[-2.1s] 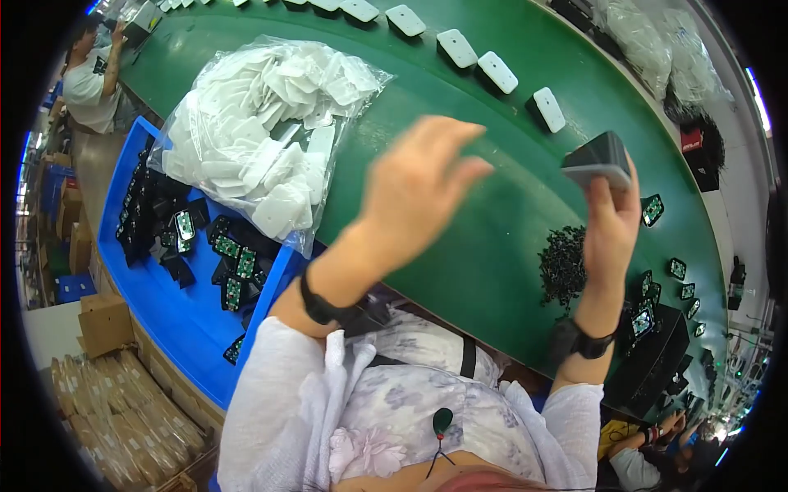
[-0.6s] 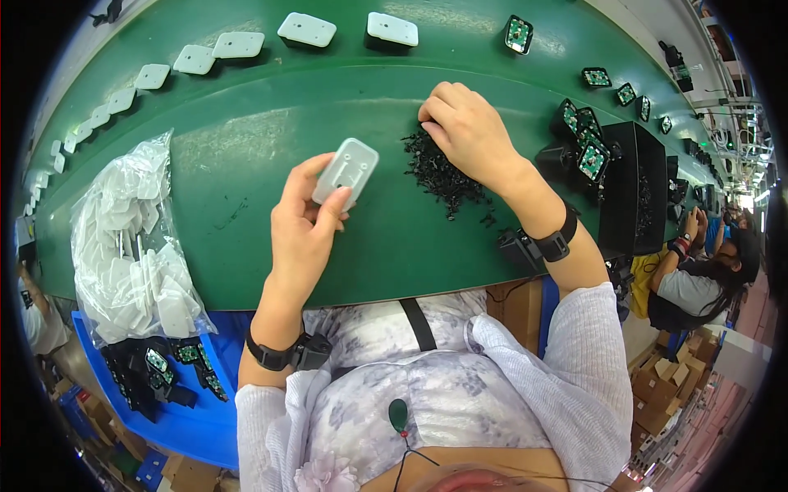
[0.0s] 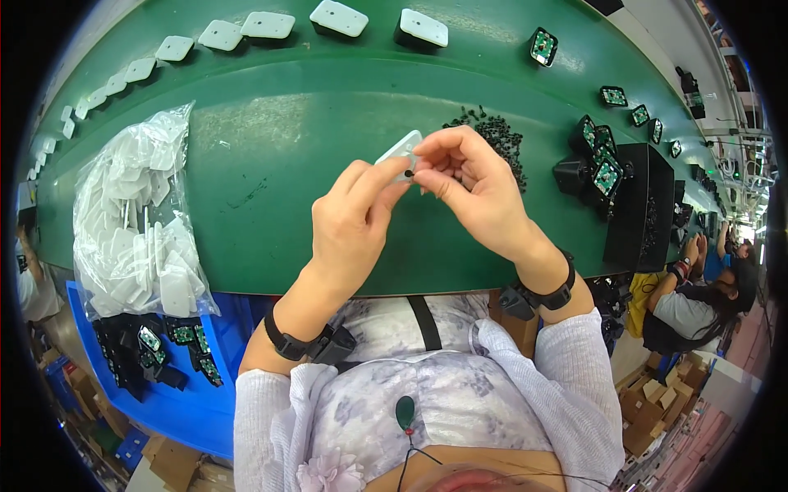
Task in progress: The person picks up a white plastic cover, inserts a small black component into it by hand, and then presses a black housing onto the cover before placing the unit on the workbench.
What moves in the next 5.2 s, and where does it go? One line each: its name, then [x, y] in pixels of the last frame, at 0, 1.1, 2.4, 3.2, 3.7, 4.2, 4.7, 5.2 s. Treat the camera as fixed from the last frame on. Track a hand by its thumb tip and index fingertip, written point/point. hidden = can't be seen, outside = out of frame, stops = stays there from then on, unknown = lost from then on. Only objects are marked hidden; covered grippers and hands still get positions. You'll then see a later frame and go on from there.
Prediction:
white plastic cover: [399, 154] [384, 172] [343, 180] hidden hidden [363, 160] [464, 29] [461, 39]
black housing with circuit board: [543, 47] [543, 47] [473, 31] [344, 185] [353, 184] [351, 131] [464, 15] [454, 53]
left hand: [394, 182]/[399, 165] [358, 180]/[353, 178] [353, 201]/[320, 150] [311, 203]/[331, 165] [331, 208]/[330, 165] [367, 187]/[358, 168] [150, 220]/[140, 233] [134, 217]/[125, 222]
right hand: [422, 172]/[416, 156] [385, 187]/[398, 171] [466, 39]/[474, 17] [374, 192]/[347, 166] [365, 188]/[349, 159] [370, 164]/[367, 114] [464, 33]/[468, 6] [446, 37]/[439, 25]

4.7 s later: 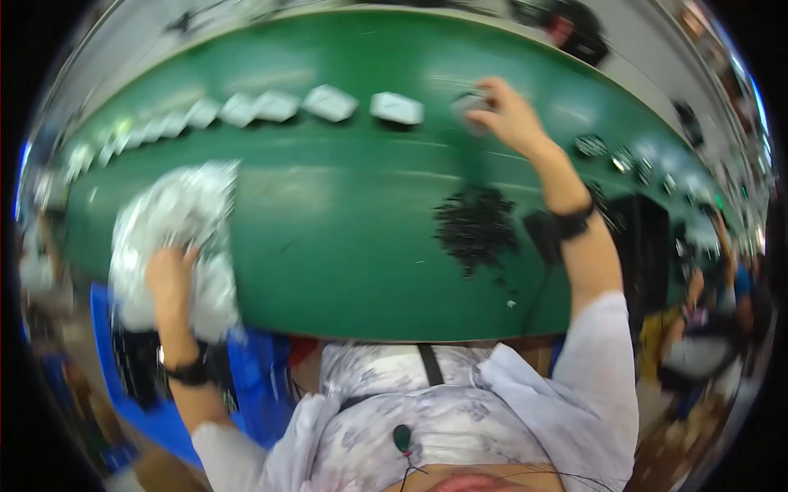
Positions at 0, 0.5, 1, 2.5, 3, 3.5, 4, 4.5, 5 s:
black housing with circuit board: [469, 97] [465, 131] [453, 126] stops
white plastic cover: hidden hidden [307, 219] [453, 188] [476, 191] [473, 201] [459, 218] [470, 224] [493, 180]
left hand: [190, 252]/[178, 260] [176, 245]/[167, 248] [289, 212]/[290, 189] [445, 188]/[459, 177] [459, 204]/[479, 195] [452, 226]/[461, 222] [441, 212]/[435, 205] [460, 209]/[457, 206] [482, 196]/[469, 149]
right hand: [471, 113]/[474, 87] [457, 117]/[451, 105] [478, 225]/[486, 199] [459, 222]/[467, 216] [488, 209]/[494, 197] [484, 221]/[484, 214] [487, 218]/[491, 214] [492, 213]/[496, 211] [516, 188]/[516, 188]

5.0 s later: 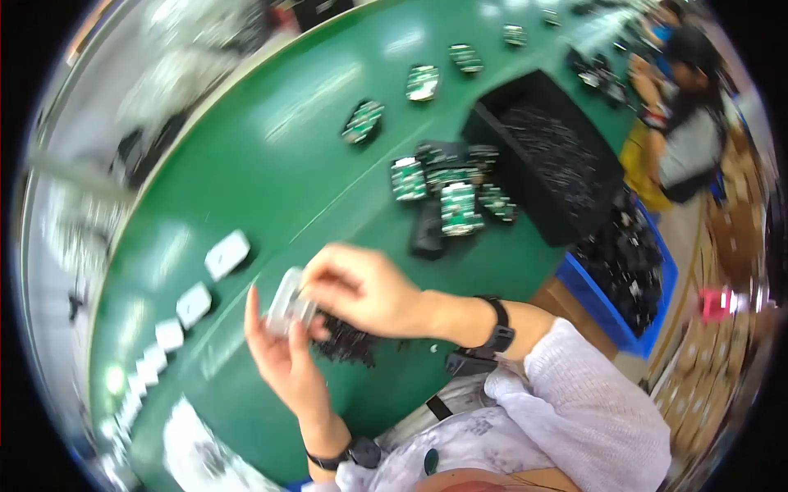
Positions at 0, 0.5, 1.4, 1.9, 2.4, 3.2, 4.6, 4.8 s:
white plastic cover: [291, 303] [307, 312] [328, 317] [286, 353] [281, 367] [302, 366] hidden hidden
black housing with circuit board: [362, 122] [362, 122] [362, 122] [362, 122] [332, 135] [318, 181] [289, 383] [285, 374]
left hand: [298, 321]/[256, 291] [316, 324]/[308, 311] [325, 328]/[321, 319] [250, 348]/[253, 334] [267, 367]/[250, 353] [301, 387]/[275, 368] [302, 396]/[279, 375] [293, 377]/[271, 362]
right hand: [312, 292]/[314, 288] [330, 303]/[329, 296] [335, 318]/[334, 290] [350, 307]/[349, 266] [349, 145]/[334, 125] [318, 201]/[322, 173] [318, 365]/[282, 368] [292, 362]/[268, 348]

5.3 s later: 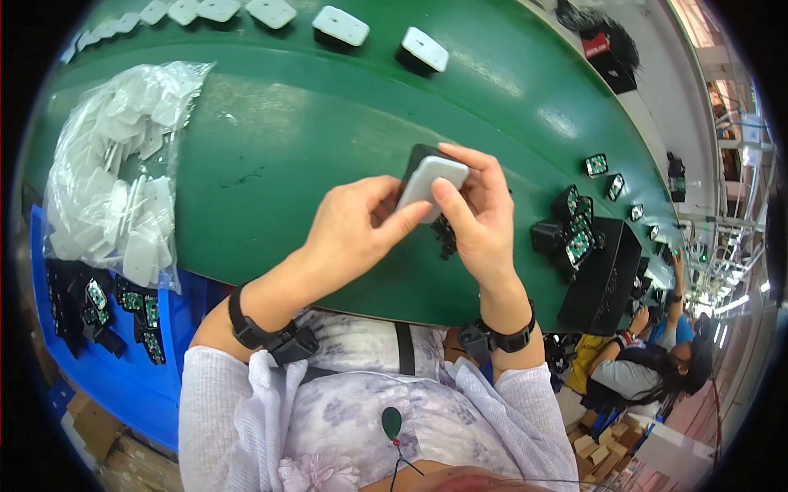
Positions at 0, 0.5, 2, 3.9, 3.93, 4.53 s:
white plastic cover: [432, 188] [488, 101] [448, 64] stops
black housing with circuit board: [416, 165] [478, 83] [437, 77] stops
white plastic cover: hidden hidden [437, 159] [453, 184] stops
left hand: [425, 208]/[403, 204] [207, 166]/[194, 149] [421, 154]/[429, 133] [443, 192]/[448, 182] [443, 192]/[449, 182] [431, 154]/[438, 144]
right hand: [436, 185]/[444, 147] [493, 95]/[489, 70] [481, 164]/[488, 163] [449, 195]/[462, 187] [450, 195]/[464, 185] [458, 204]/[473, 185]

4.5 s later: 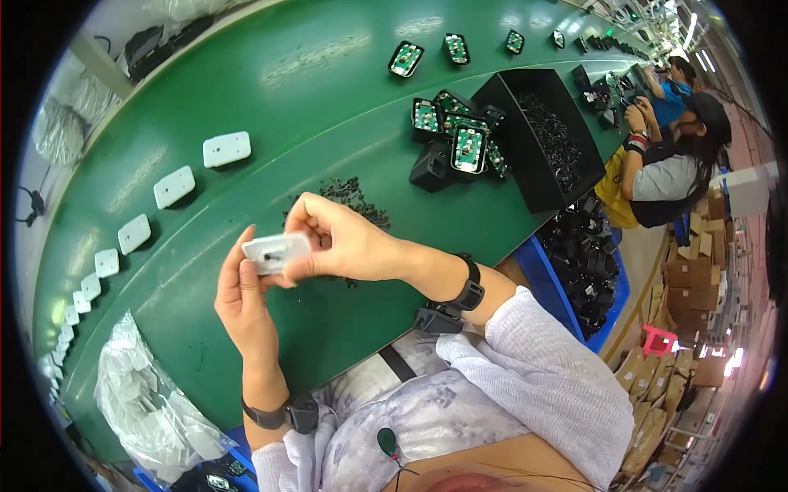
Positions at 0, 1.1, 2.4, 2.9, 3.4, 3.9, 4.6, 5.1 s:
white plastic cover: [276, 252] [240, 276] hidden hidden [256, 270] [300, 103] [268, 121] [254, 132]
black housing with circuit board: [426, 117] [353, 142] [253, 287] [248, 267] [225, 269] [282, 99] [271, 136] [259, 148]
white plastic cover: hidden hidden hidden hidden hidden hidden [130, 422] [226, 279]
left hand: [245, 255]/[251, 232] [236, 303]/[216, 271] [260, 317]/[236, 284] [252, 290]/[225, 267] [252, 309]/[260, 291] [156, 391]/[149, 401] [134, 422]/[131, 421] [212, 294]/[201, 266]
right hand: [285, 273]/[292, 237] [355, 149]/[345, 125] [278, 289]/[244, 274] [249, 266]/[233, 247] [241, 298]/[215, 265] [293, 104]/[287, 89] [278, 117]/[277, 102] [287, 202]/[289, 190]

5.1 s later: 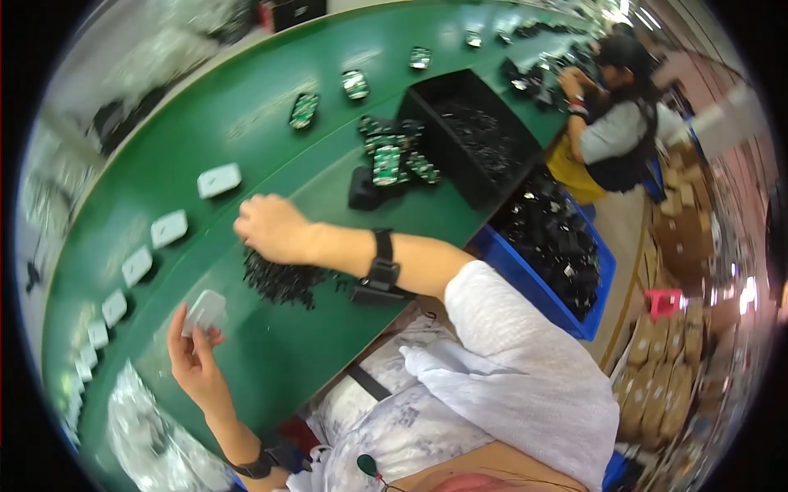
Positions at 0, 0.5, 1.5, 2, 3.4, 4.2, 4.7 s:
white plastic cover: [204, 314] [214, 282] [234, 282] [250, 289] [222, 331] hidden hidden
black housing with circuit board: [363, 188] [363, 188] [363, 188] [363, 188] [316, 175] [220, 340] [221, 339]
left hand: [194, 328]/[182, 305] [216, 301]/[210, 285] [238, 298]/[235, 292] [248, 304]/[247, 298] [227, 352]/[207, 327] [221, 367]/[209, 338] [236, 368]/[214, 340]
right hand: [250, 242]/[250, 232] [230, 287]/[219, 285] [246, 288]/[250, 282] [252, 296]/[261, 282] [336, 169]/[305, 158] [240, 332]/[211, 331] [242, 327]/[213, 330]

